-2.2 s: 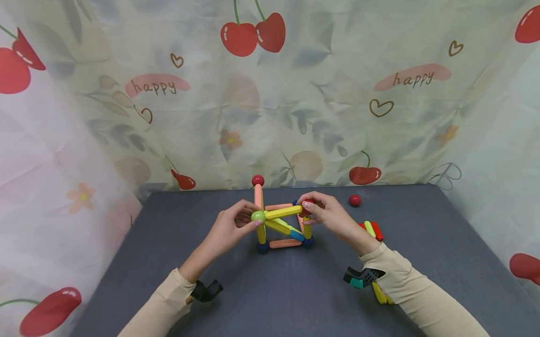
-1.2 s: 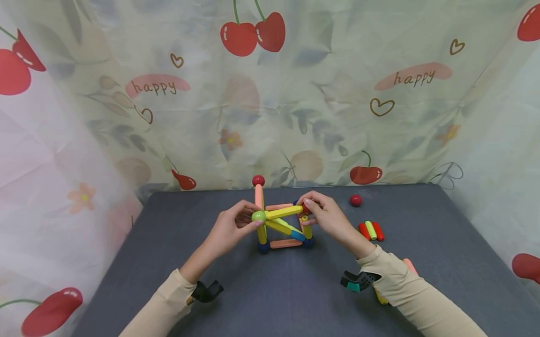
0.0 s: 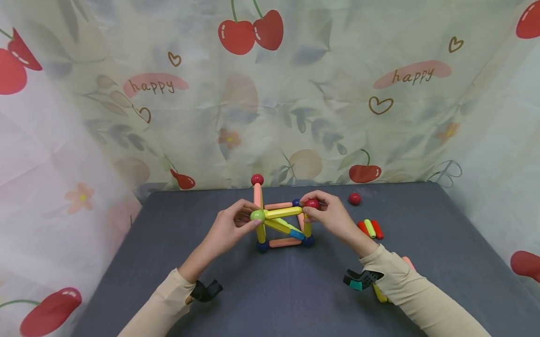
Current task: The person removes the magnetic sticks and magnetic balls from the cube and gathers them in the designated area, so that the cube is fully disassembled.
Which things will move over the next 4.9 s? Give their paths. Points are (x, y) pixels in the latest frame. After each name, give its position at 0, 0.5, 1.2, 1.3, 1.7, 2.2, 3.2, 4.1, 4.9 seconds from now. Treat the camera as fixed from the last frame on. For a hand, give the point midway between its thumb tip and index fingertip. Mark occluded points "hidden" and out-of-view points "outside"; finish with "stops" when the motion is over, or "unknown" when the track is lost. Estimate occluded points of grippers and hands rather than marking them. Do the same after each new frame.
red magnetic ball: (312, 205) (330, 188) (367, 189) (368, 190) (367, 197) stops
right hand: (300, 204) (321, 184) (362, 185) (363, 187) (362, 192) (361, 191) (363, 192) (284, 200) (270, 213)

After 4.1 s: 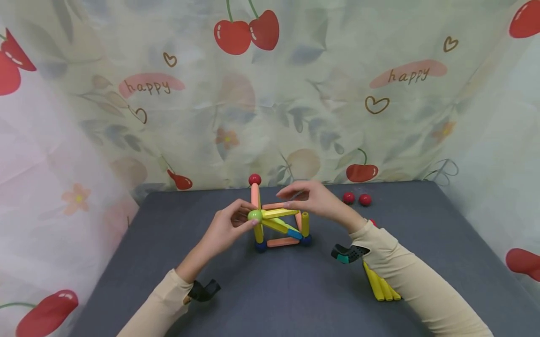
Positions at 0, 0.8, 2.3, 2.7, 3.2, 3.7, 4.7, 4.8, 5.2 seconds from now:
long yellow magnetic stick: (280, 213) (278, 214) (362, 262) (364, 273) (366, 280) stops
right hand: (281, 200) (268, 213) (351, 245) (353, 255) (352, 260) (338, 242) (300, 219) stops

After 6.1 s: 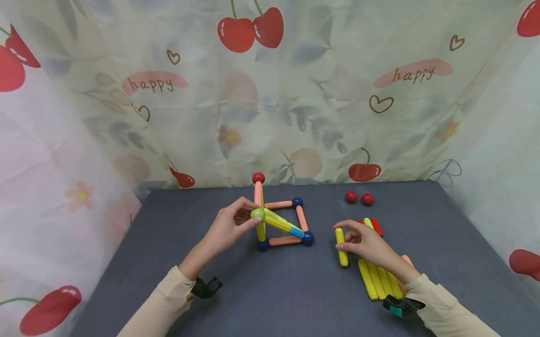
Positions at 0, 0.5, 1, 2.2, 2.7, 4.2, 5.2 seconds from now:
long yellow magnetic stick: (342, 247) (350, 258) (355, 266) (362, 284) (353, 281) stops
left hand: (262, 212) (261, 212) (261, 212) (262, 212) (262, 213) (260, 176) (261, 176)
right hand: (332, 235) (341, 246) (345, 251) (349, 262) (348, 260) (257, 215) (257, 216)

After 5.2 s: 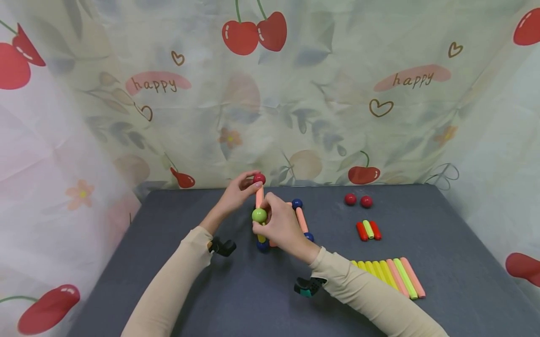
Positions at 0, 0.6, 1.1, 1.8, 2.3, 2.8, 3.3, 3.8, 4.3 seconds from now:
green magnetic ball: (259, 215) (260, 214) (259, 214) (261, 212) (296, 193) (363, 183) (385, 196) (383, 201) (380, 202)
left hand: (262, 177) (261, 177) (259, 176) (258, 176) (258, 175) (250, 178) (259, 216) (265, 221) (266, 220)
right hand: (258, 216) (256, 214) (255, 214) (256, 212) (290, 190) (356, 180) (380, 192) (378, 197) (375, 198)

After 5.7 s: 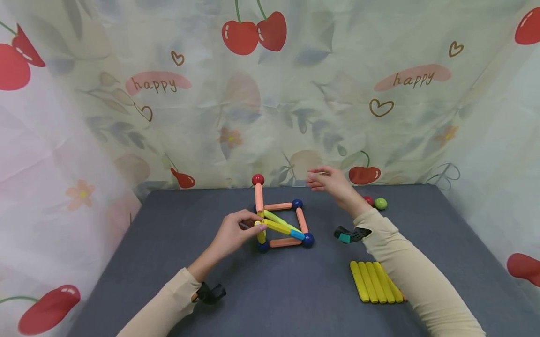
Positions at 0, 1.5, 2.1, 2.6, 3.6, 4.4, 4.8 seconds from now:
long pink magnetic stick: (259, 198) (263, 196) (298, 198) (337, 247) (351, 274) (354, 284) (354, 284)
left hand: (266, 223) (266, 223) (266, 221) (267, 220) (267, 222) (249, 194) (253, 182)
right hand: (308, 172) (260, 183) (289, 183) (326, 227) (340, 254) (321, 236) (279, 221)

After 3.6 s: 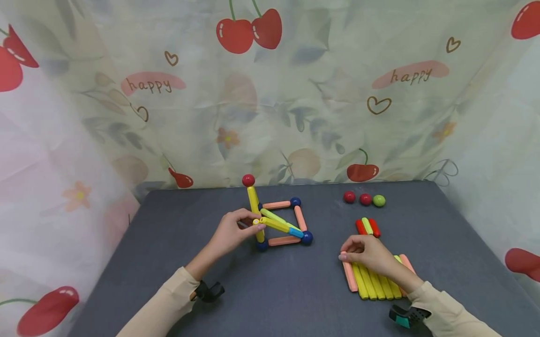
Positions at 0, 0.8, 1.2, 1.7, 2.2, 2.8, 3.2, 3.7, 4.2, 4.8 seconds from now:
long yellow magnetic stick: (275, 225) (275, 225) (275, 225) (272, 223) (271, 221) (271, 218) (271, 219) (271, 218) (272, 217) (287, 214)
left hand: (265, 221) (246, 194) (251, 181) (255, 182) stops
right hand: (338, 252) (320, 234) (277, 220) (266, 221) (265, 220) (267, 217) (266, 218) (266, 218) (268, 216) (279, 206)

